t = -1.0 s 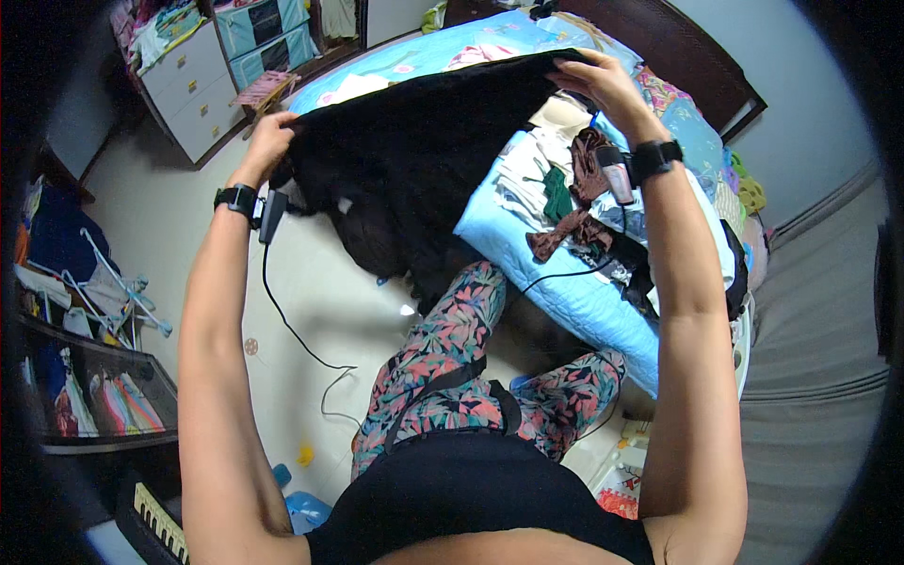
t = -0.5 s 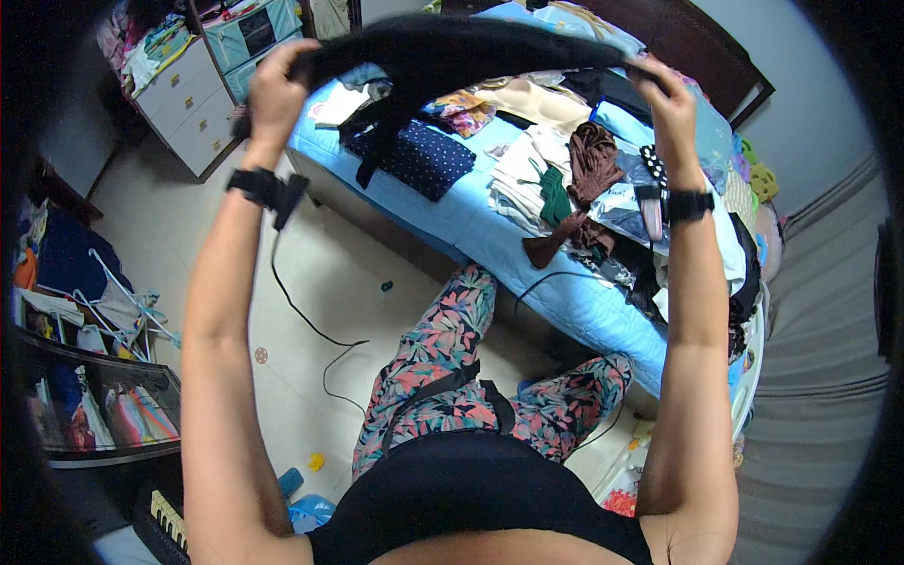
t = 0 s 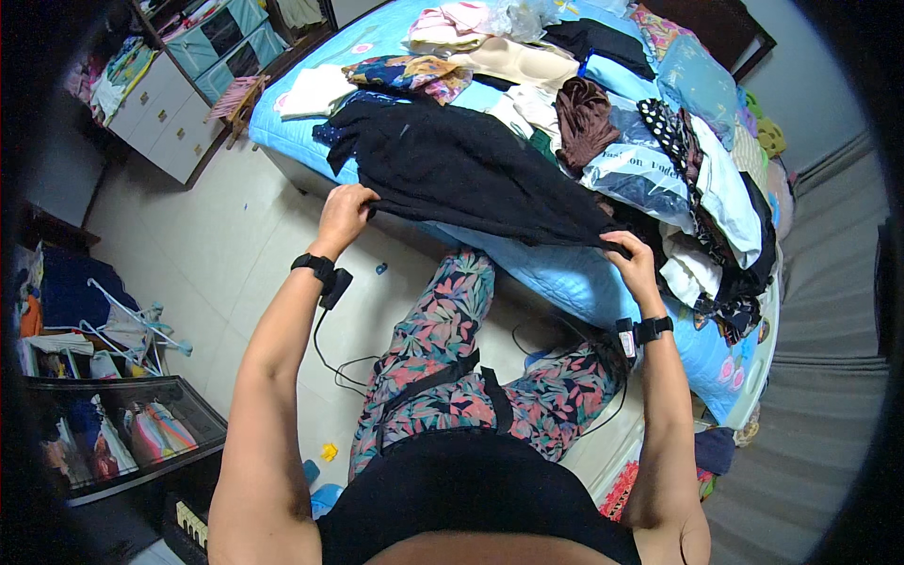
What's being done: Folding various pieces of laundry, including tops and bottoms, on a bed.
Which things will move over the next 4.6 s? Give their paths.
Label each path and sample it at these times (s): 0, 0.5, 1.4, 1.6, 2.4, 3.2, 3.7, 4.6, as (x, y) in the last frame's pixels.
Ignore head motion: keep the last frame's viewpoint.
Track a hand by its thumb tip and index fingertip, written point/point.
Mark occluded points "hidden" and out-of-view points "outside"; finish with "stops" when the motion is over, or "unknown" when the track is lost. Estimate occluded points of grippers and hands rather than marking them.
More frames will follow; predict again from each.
black garment: (459, 172) (469, 170) (461, 165) (443, 149) (426, 149) (396, 42) (456, 180) (404, 146)
left hand: (366, 205)/(373, 198) (404, 108)/(406, 99) (530, 209)/(535, 186) (467, 165)/(469, 158) (434, 126)/(445, 112) outside (489, 184)/(510, 163) (431, 192)/(432, 145)
right hand: (608, 255)/(605, 241) (613, 280)/(612, 271) (582, 187)/(581, 161) (551, 145)/(556, 117) (500, 158)/(497, 148) (517, 171)/(489, 174) (533, 191)/(499, 187) (453, 168)/(447, 170)

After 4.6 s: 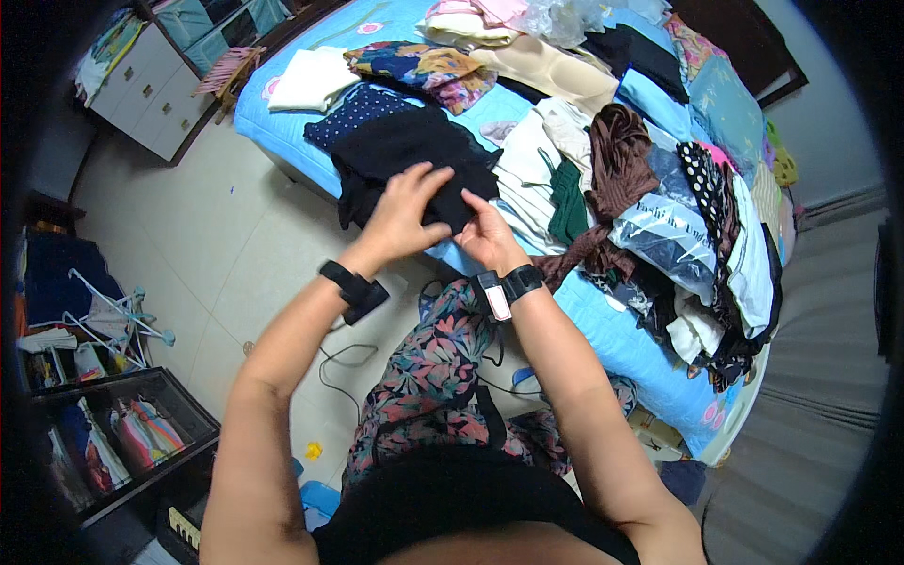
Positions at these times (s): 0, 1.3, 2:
black garment: (412, 158) outside (437, 165)
left hand: (441, 220)/(448, 165) outside (378, 121)/(382, 129)
right hand: (468, 189)/(459, 188) (483, 160)/(461, 156) (554, 220)/(518, 207)

